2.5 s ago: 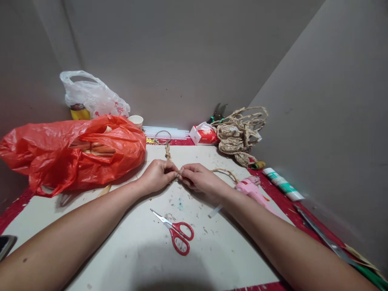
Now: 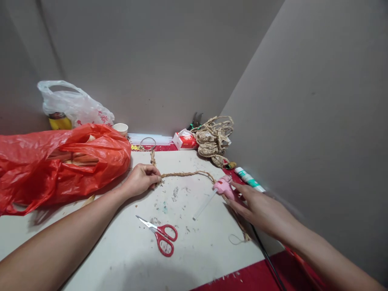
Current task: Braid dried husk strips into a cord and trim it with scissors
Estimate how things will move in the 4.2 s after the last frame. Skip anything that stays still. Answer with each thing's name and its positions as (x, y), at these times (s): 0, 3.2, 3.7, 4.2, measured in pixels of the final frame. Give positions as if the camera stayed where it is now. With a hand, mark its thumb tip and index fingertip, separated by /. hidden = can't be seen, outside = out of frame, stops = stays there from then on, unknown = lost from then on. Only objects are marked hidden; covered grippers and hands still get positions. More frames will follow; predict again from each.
pink hot glue gun: (225, 188) (185, 190) (188, 191) (191, 191)
right hand: (229, 197)/(229, 186) (170, 191)/(168, 180) unknown

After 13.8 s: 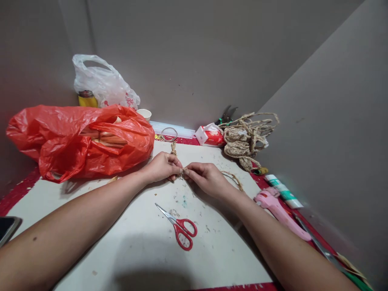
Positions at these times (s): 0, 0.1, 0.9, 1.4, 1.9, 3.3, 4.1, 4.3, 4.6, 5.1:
left hand: (183, 171)/(181, 170) (183, 171)/(180, 167) (186, 173)/(183, 171) (183, 174)/(185, 174) (184, 170)/(181, 168) (185, 171)/(187, 172) (187, 169)/(182, 169) (188, 169)/(181, 169) (186, 171)/(180, 170) (183, 175)/(182, 178)
right hand: (186, 172)/(186, 179) (185, 172)/(187, 180) (184, 175)/(188, 181) (190, 174)/(196, 176) (193, 170)/(190, 160) (192, 172)/(197, 173) (201, 155)/(203, 162) (194, 167)/(189, 158) (189, 174)/(183, 167) (184, 174)/(190, 180)

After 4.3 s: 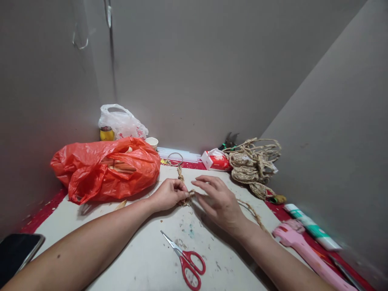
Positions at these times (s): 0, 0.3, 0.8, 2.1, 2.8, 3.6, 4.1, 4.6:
left hand: (193, 195)/(186, 194) (191, 197)/(185, 196) (188, 201)/(188, 204) (191, 197)/(191, 197) (191, 196)/(195, 199) (192, 194)/(190, 195) (191, 196)/(192, 199) (195, 194)/(195, 195)
right hand: (198, 193)/(193, 184) (194, 200)/(188, 193) (189, 200)/(195, 207) (195, 194)/(199, 203) (193, 189)/(200, 202) (194, 195)/(191, 194) (198, 198)/(200, 202) (199, 196)/(202, 198)

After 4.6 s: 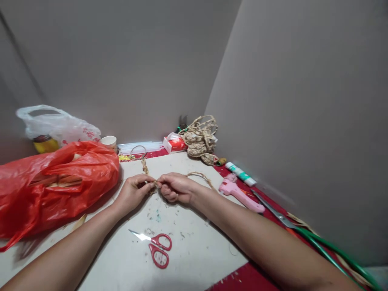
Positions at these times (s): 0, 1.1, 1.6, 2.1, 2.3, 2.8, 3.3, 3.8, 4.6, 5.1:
pink hot glue gun: (238, 192) hidden (200, 203) (177, 200) (175, 199) (176, 199) (176, 199) (177, 195) (181, 192) (181, 200)
left hand: (156, 185)/(157, 186) (154, 186)/(153, 186) (153, 186)/(148, 185) (155, 186)/(150, 186) (155, 187)/(151, 187) (154, 187)/(150, 186) (154, 186)/(150, 186) (154, 185)/(150, 185) (155, 189)/(153, 191) (155, 189)/(152, 190)

